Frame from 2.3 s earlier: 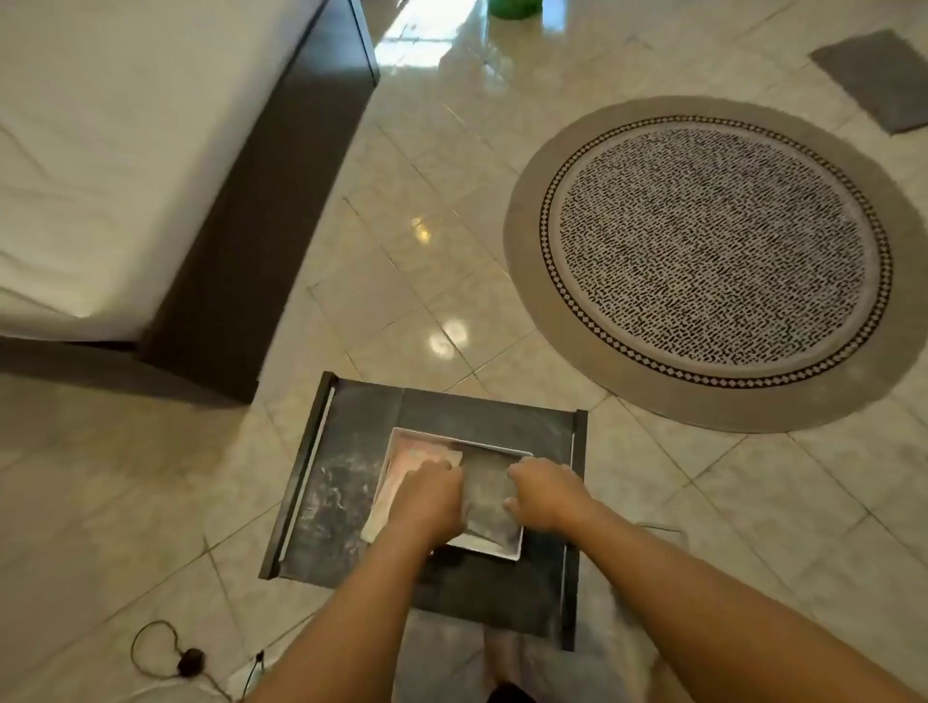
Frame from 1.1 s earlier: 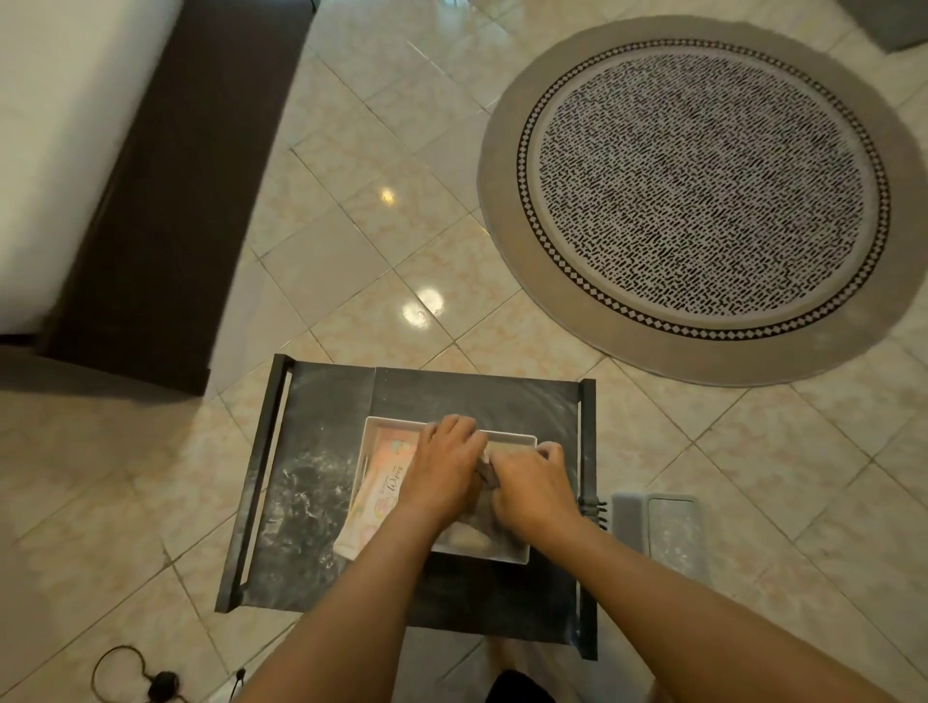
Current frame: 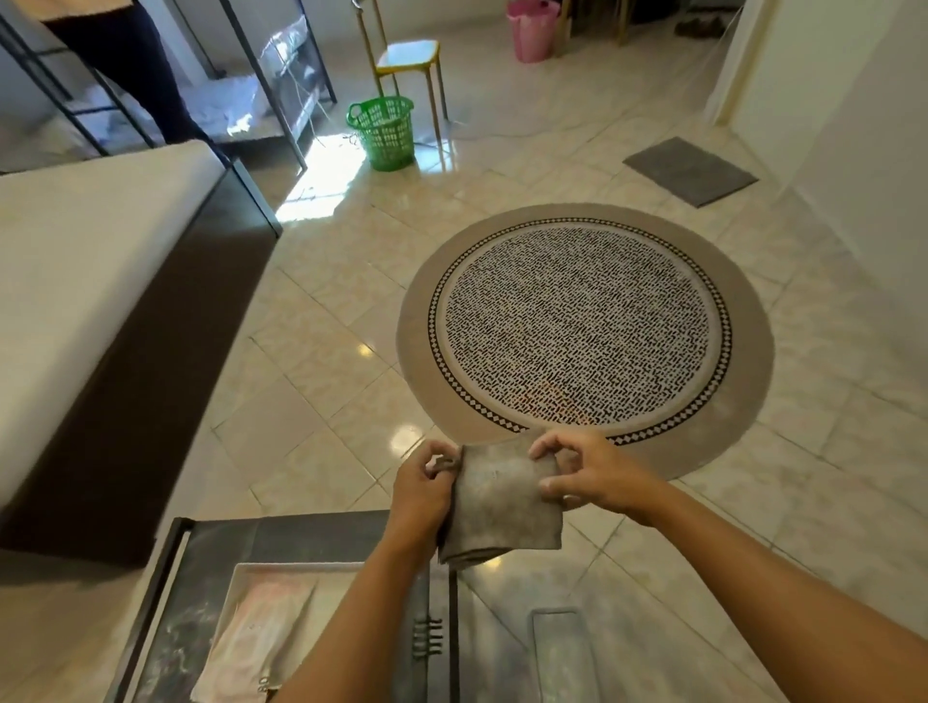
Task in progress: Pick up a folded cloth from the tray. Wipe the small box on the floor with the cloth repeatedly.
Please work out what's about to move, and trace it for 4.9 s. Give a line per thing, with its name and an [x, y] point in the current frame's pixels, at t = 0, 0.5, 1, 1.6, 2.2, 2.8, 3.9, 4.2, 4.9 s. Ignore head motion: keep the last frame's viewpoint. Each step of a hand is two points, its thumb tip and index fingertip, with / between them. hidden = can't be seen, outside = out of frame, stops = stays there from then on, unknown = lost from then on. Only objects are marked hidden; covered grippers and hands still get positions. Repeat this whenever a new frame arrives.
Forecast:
folded grey cloth: [503, 500] [534, 539] [548, 620] outside [561, 685] [554, 675] [553, 678] [543, 677] [537, 670]
left hand: [452, 467]/[463, 458] [499, 529]/[510, 527] [537, 646]/[515, 581] outside [550, 702]/[534, 649] [580, 680]/[574, 635] [581, 667]/[573, 627] [571, 666]/[561, 628] [558, 658]/[548, 620]
right hand: [541, 487]/[531, 462] [567, 550]/[552, 514] [590, 642]/[564, 587] outside [586, 689]/[571, 634] [592, 670]/[582, 621] [590, 670]/[577, 621] [580, 669]/[568, 621] [576, 665]/[568, 622]

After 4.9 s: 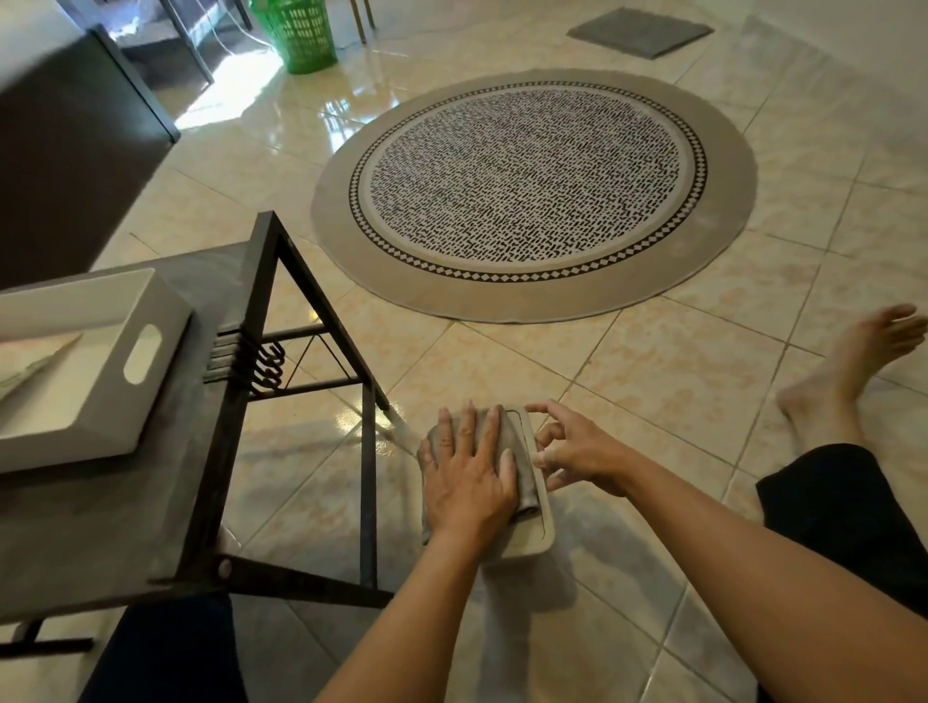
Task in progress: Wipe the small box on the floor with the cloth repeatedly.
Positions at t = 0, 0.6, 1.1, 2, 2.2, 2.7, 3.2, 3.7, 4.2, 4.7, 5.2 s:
folded grey cloth: [476, 471] [483, 462] [481, 452] [477, 485] [481, 478] [482, 499] [479, 505] [477, 487] [474, 462] [469, 499] [467, 490]
left hand: [508, 449]/[488, 400] [523, 463]/[511, 411] [522, 444]/[509, 393] [505, 469]/[488, 417] [526, 462]/[517, 412] [520, 483]/[509, 431] [528, 488]/[514, 436] [525, 466]/[516, 416] [517, 449]/[510, 399] [515, 483]/[487, 431] [516, 496]/[518, 442]
right hand: [537, 461]/[521, 410] [534, 464]/[518, 412] [538, 463]/[518, 409] [534, 460]/[515, 407] [538, 464]/[517, 410] [535, 468]/[515, 408] [537, 474]/[514, 407] [540, 477]/[516, 408] [540, 477]/[512, 407] [529, 494]/[549, 425] [551, 430]/[524, 401]

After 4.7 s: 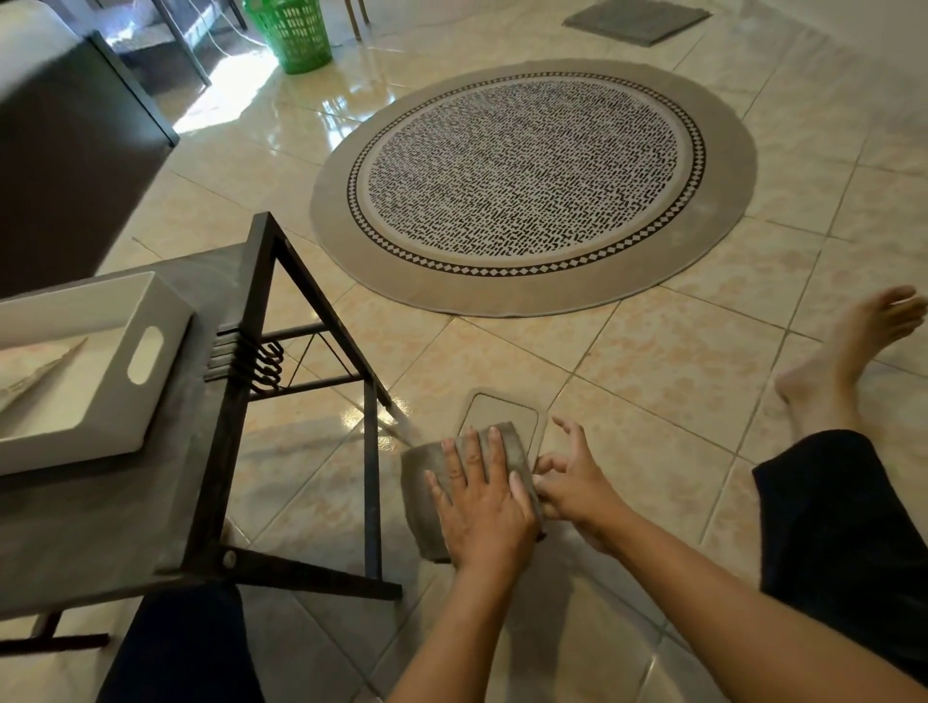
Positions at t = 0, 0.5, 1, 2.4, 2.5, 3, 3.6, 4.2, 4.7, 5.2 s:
folded grey cloth: [470, 490] [467, 481] [492, 473] [492, 471] [488, 466] [449, 496] [486, 462] [477, 475] [467, 481] [454, 467]
left hand: [515, 473]/[486, 423] [515, 486]/[517, 433] [545, 456]/[529, 404] [539, 453]/[525, 403] [534, 445]/[518, 396] [491, 476]/[468, 427] [531, 442]/[521, 394] [520, 453]/[492, 405] [513, 464]/[483, 418] [491, 446]/[458, 405]
right hand: [529, 484]/[548, 416] [550, 421]/[522, 393] [564, 453]/[534, 412] [559, 459]/[529, 411] [556, 458]/[531, 410] [554, 463]/[531, 410] [557, 468]/[530, 412] [553, 468]/[530, 410] [531, 418]/[514, 386] [530, 413]/[506, 406]

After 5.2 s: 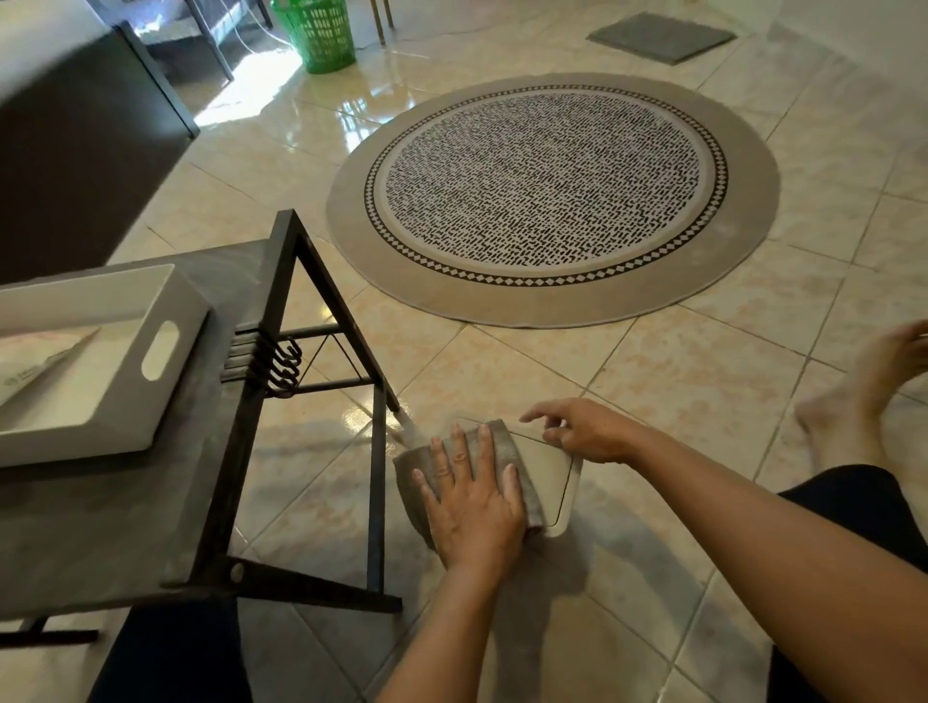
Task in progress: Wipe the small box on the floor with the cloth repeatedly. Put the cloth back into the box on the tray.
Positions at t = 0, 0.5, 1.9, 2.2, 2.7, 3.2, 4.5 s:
folded grey cloth: [467, 483] [500, 477] [491, 512] [503, 529] [496, 481] [485, 492] [498, 528]
small grey lidded box: [508, 478] [535, 497] [511, 498] [508, 496] [511, 504] [508, 499] [514, 478]
left hand: [506, 463]/[474, 418] [534, 459]/[506, 411] [521, 493]/[496, 440] [551, 506]/[531, 451] [541, 458]/[531, 406] [510, 477]/[489, 425] [479, 507]/[460, 518]
right hand: [546, 430]/[522, 421] [576, 472]/[547, 405] [552, 483]/[530, 424] [558, 488]/[529, 425] [558, 486]/[529, 420] [552, 482]/[529, 421] [564, 476]/[539, 415]

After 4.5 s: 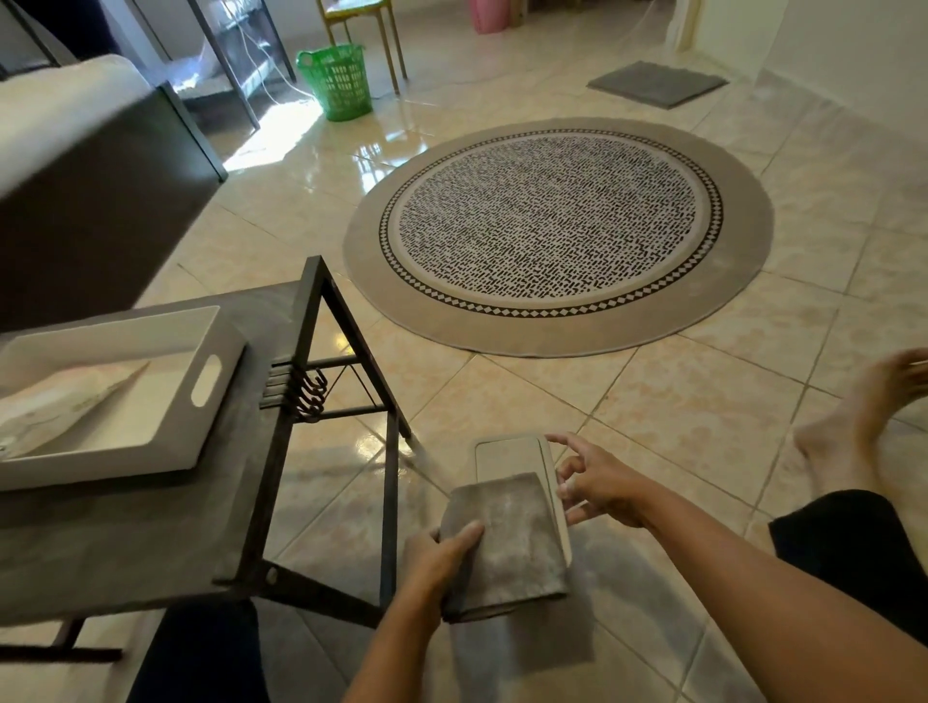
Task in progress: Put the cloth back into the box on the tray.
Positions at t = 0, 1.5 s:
folded grey cloth: [503, 546] [98, 377]
small grey lidded box: [519, 500] [453, 555]
left hand: [485, 526]/[468, 537] [90, 363]/[40, 342]
right hand: [565, 498]/[542, 440] [133, 362]/[118, 309]

